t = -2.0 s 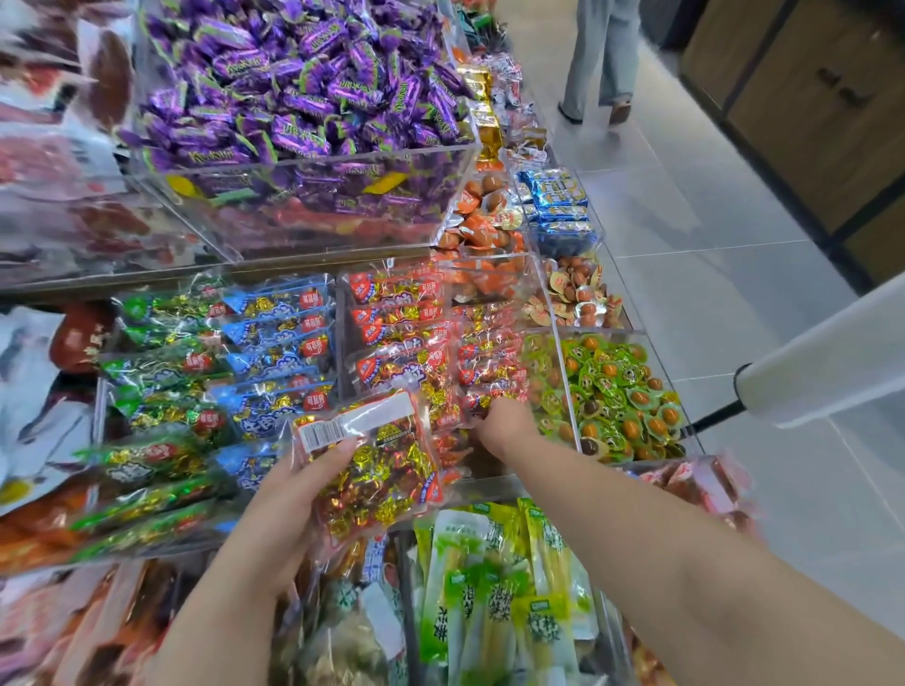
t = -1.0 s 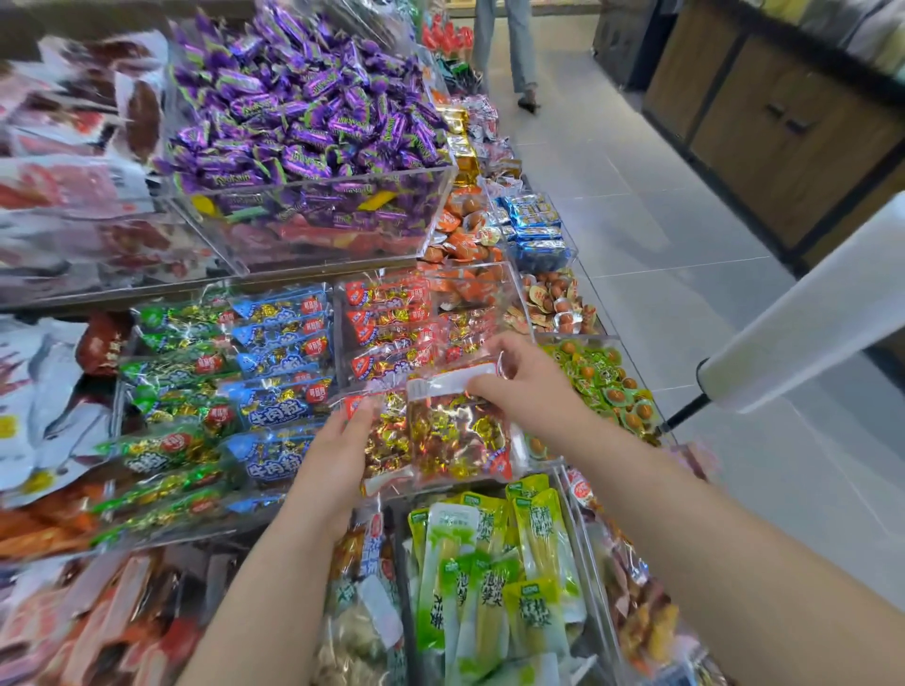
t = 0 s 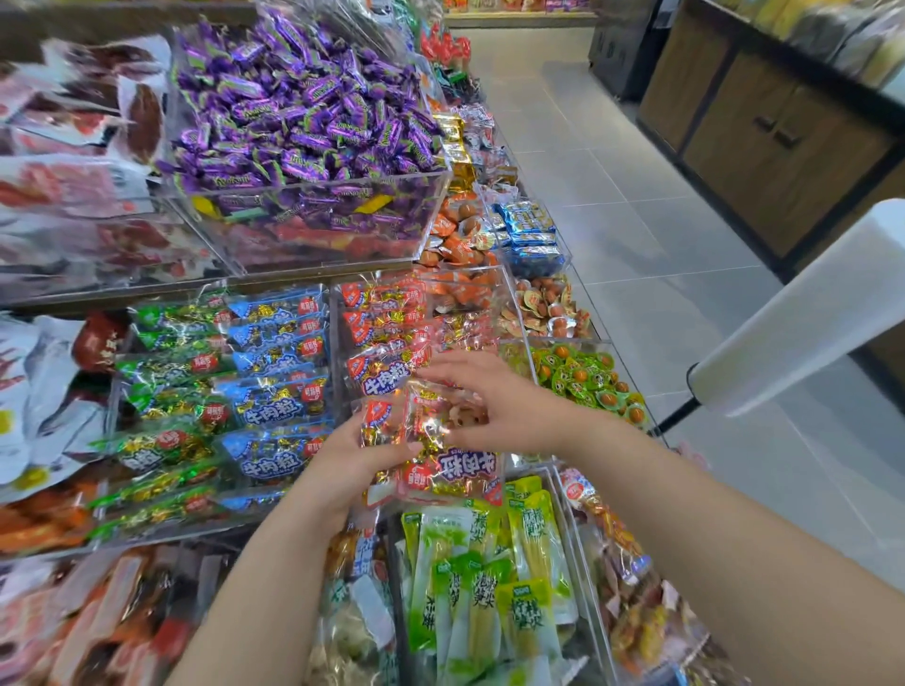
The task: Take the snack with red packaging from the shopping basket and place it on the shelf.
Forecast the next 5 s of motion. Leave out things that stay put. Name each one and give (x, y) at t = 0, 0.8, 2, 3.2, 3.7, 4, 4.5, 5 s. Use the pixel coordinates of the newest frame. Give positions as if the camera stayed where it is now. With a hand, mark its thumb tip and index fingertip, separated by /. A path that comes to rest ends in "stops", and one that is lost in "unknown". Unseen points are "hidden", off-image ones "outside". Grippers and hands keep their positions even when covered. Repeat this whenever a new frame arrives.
red beef snack packet: (450, 444) (446, 386) (470, 383) (460, 381) (469, 378) hidden hidden hidden
red beef snack packet: (379, 441) (393, 410) (384, 440) (385, 441) (399, 424) (447, 417) (454, 403) (474, 418)
left hand: (421, 449)/(410, 413) (443, 402)/(409, 380) (390, 414)/(362, 390) (392, 426)/(387, 415) (381, 415)/(389, 409) (427, 410)/(443, 427) (436, 422)/(426, 408) (433, 498)/(435, 469)
right hand: (445, 429)/(414, 369) (466, 380)/(487, 393) (485, 410)/(464, 406) (472, 420)/(447, 354) (455, 394)/(462, 336) (452, 431)/(442, 386) (447, 412)/(450, 378) (475, 437)/(464, 424)

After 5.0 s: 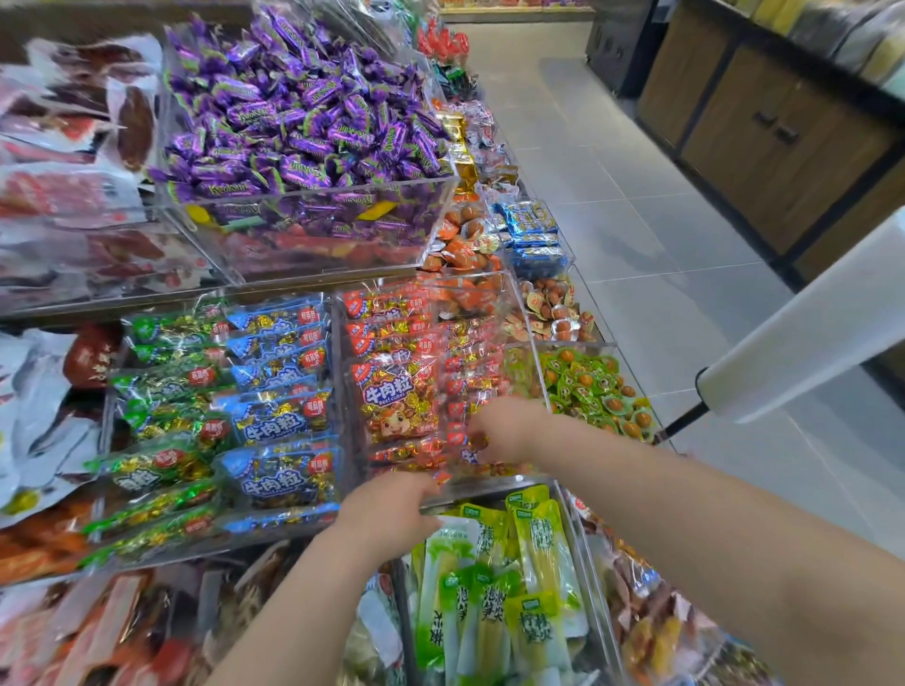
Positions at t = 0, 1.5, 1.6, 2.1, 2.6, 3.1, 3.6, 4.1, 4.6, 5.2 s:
red beef snack packet: (481, 429) (489, 458) (489, 458) hidden hidden hidden hidden hidden hidden hidden
left hand: (442, 514)/(443, 482) (555, 556)/(559, 558) (586, 620)/(584, 626) outside outside outside outside outside outside outside
right hand: (483, 449)/(471, 434) (584, 566)/(577, 552) (626, 647)/(619, 633) outside outside outside outside outside outside outside

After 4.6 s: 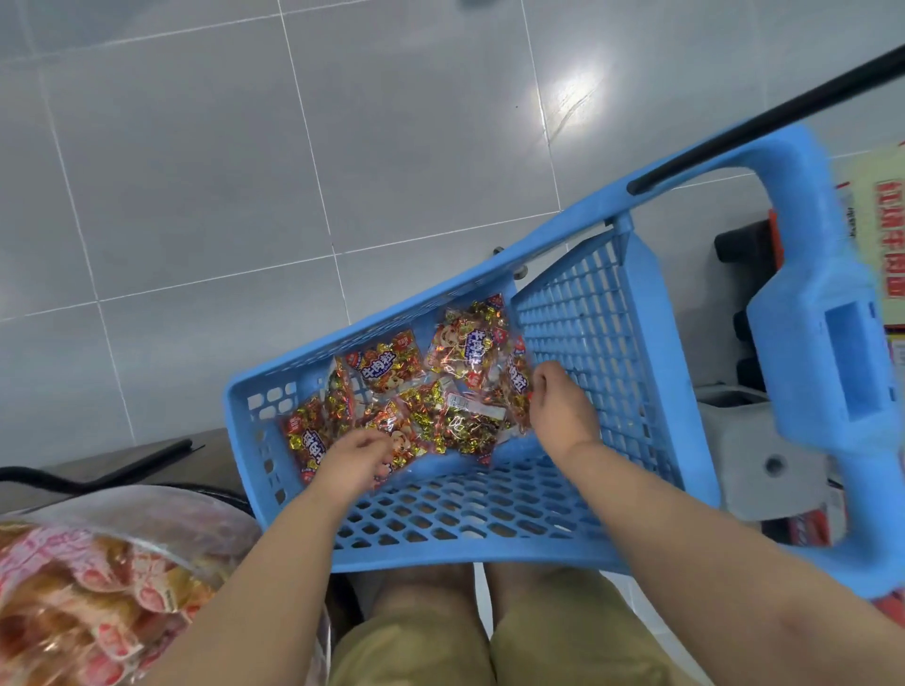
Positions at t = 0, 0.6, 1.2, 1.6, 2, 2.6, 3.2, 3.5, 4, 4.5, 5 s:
red beef snack packet: (518, 385) (418, 420) (378, 424) (372, 422) (386, 449) (385, 452) hidden hidden hidden hidden hidden
red beef snack packet: (467, 344) (467, 344) (466, 356) (478, 368) (394, 406) (382, 407) (370, 429) (262, 538) outside outside outside
red beef snack packet: (489, 311) (489, 311) (489, 311) (489, 311) (489, 311) (469, 333) (474, 380) (384, 445) outside hidden hidden
left hand: (389, 436)/(394, 439) (428, 418)/(413, 408) (373, 395)/(346, 400) (364, 394)/(347, 401) (401, 418)/(385, 398) (393, 417)/(368, 395) (383, 442)/(352, 416) (282, 553)/(248, 519) outside outside outside
right hand: (543, 378)/(538, 388) (453, 357)/(445, 367) (467, 349)/(481, 353) (486, 364)/(487, 358) (416, 366)/(420, 365) (462, 339)/(520, 322) (473, 382)/(490, 351) (423, 437)/(407, 383) outside outside outside

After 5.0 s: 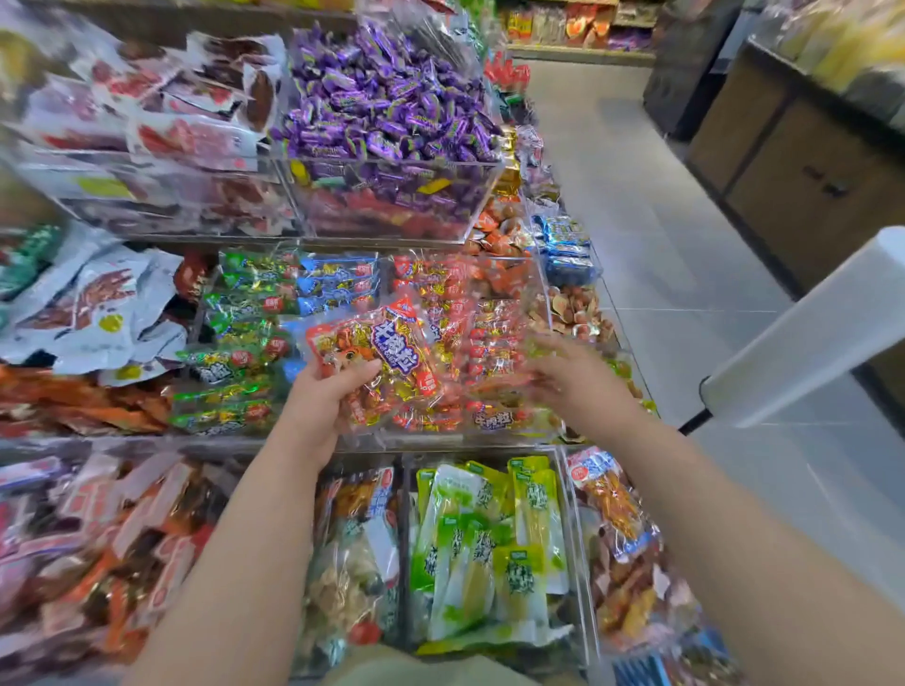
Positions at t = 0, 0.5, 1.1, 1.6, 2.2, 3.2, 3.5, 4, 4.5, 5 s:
red beef snack packet: (376, 361) (391, 344) (394, 343) (399, 343) (402, 349) (403, 344) (406, 346) (403, 347) (419, 326) (455, 344)
red beef snack packet: (502, 376) (493, 386) (493, 401) (493, 405) (493, 402) (492, 391) (493, 398) (489, 399) (497, 393) (497, 393)
left hand: (379, 367)/(366, 348) (394, 346)/(378, 325) (403, 347)/(387, 332) (403, 350)/(388, 329) (411, 354)/(389, 334) (411, 348)/(393, 328) (411, 349)/(393, 328) (411, 351)/(390, 327) (413, 325)/(401, 328) (410, 316)/(394, 323)
right hand: (521, 385)/(523, 373) (499, 401)/(498, 395) (499, 413)/(478, 408) (491, 426)/(488, 418) (472, 430)/(488, 428) (468, 425)/(486, 416) (467, 429)/(492, 421) (498, 416)/(491, 389) (474, 353)/(472, 349) (462, 358)/(484, 312)

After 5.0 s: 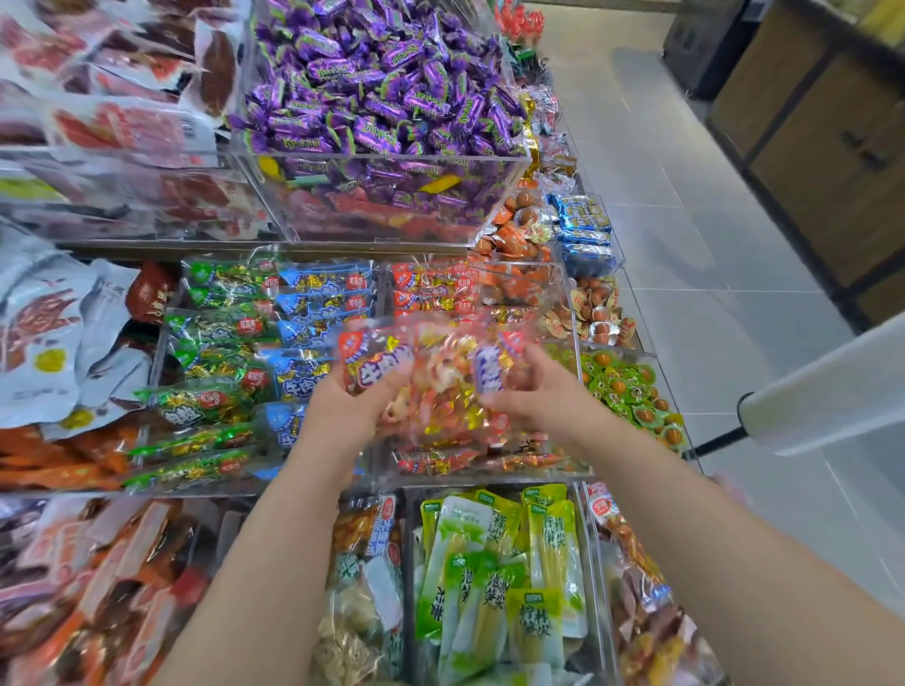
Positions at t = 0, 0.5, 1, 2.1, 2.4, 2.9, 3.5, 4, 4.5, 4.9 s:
red beef snack packet: (376, 371) (325, 352) (337, 363) (454, 406) (449, 399) (444, 386) (437, 379) (447, 421) (447, 421) hidden
red beef snack packet: (467, 382) (434, 382) (427, 392) (435, 355) hidden hidden hidden hidden hidden hidden
left hand: (412, 360)/(393, 357) (312, 332)/(307, 338) (327, 348)/(333, 354) (452, 405)/(437, 378) (451, 429)/(440, 323) (429, 397)/(442, 307) (442, 404)/(443, 297) (468, 377)/(463, 341) (638, 625)/(638, 640) outside
right hand: (475, 405)/(500, 337) (448, 377)/(426, 351) (440, 441)/(422, 382) (457, 415)/(471, 371) (438, 413)/(466, 361) (426, 412)/(475, 330) (431, 408)/(485, 303) (519, 404)/(518, 392) outside/(694, 671) outside

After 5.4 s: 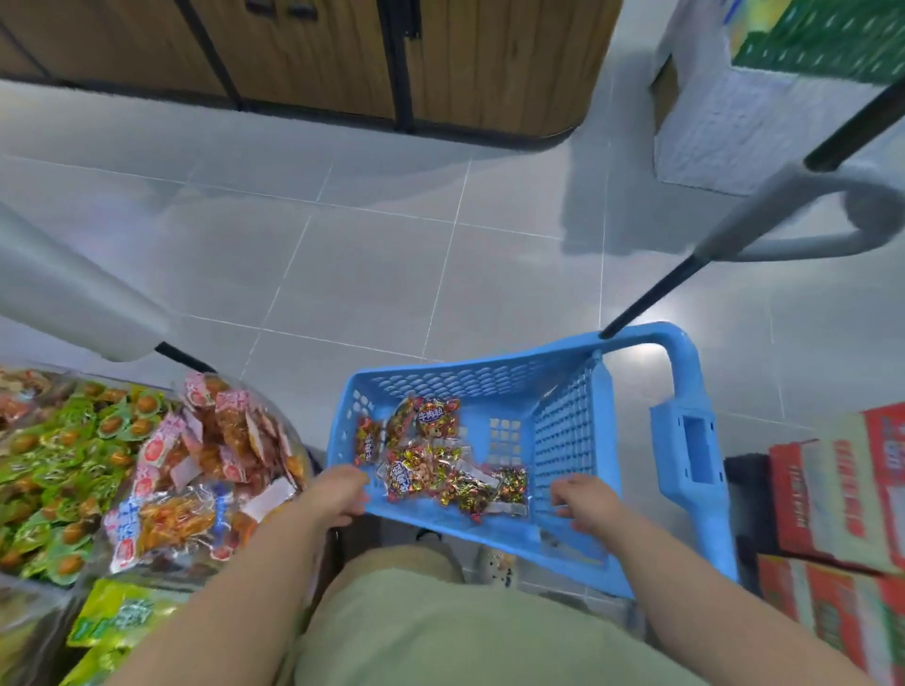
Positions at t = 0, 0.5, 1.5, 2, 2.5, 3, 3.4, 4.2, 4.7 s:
red beef snack packet: (407, 471) (407, 471) (422, 453) (425, 450) (417, 460) hidden hidden hidden hidden
red beef snack packet: (472, 488) (472, 488) (458, 443) (431, 462) (397, 480) (420, 465) (417, 458) (410, 443) (389, 445)
red beef snack packet: (445, 464) (445, 464) (445, 464) (445, 464) (450, 469) (484, 409) (443, 408) (429, 452) (415, 455)
red beef snack packet: (508, 488) (508, 488) (508, 488) (508, 488) (508, 488) (508, 488) (508, 488) (490, 488) (493, 439)
left hand: (365, 477)/(368, 482) (365, 430)/(364, 433) (426, 431)/(429, 459) (429, 446)/(428, 442) (395, 457)/(394, 454) (417, 439)/(410, 441) (430, 398)/(448, 422) (426, 454)/(418, 444) (411, 453)/(402, 448)
right hand: (555, 492)/(555, 497) (522, 479)/(518, 477) (474, 452)/(481, 444) (484, 444)/(488, 434) (457, 479)/(463, 456) (492, 429)/(500, 417) (459, 440)/(449, 430) (502, 502)/(500, 465) (489, 449)/(498, 436)

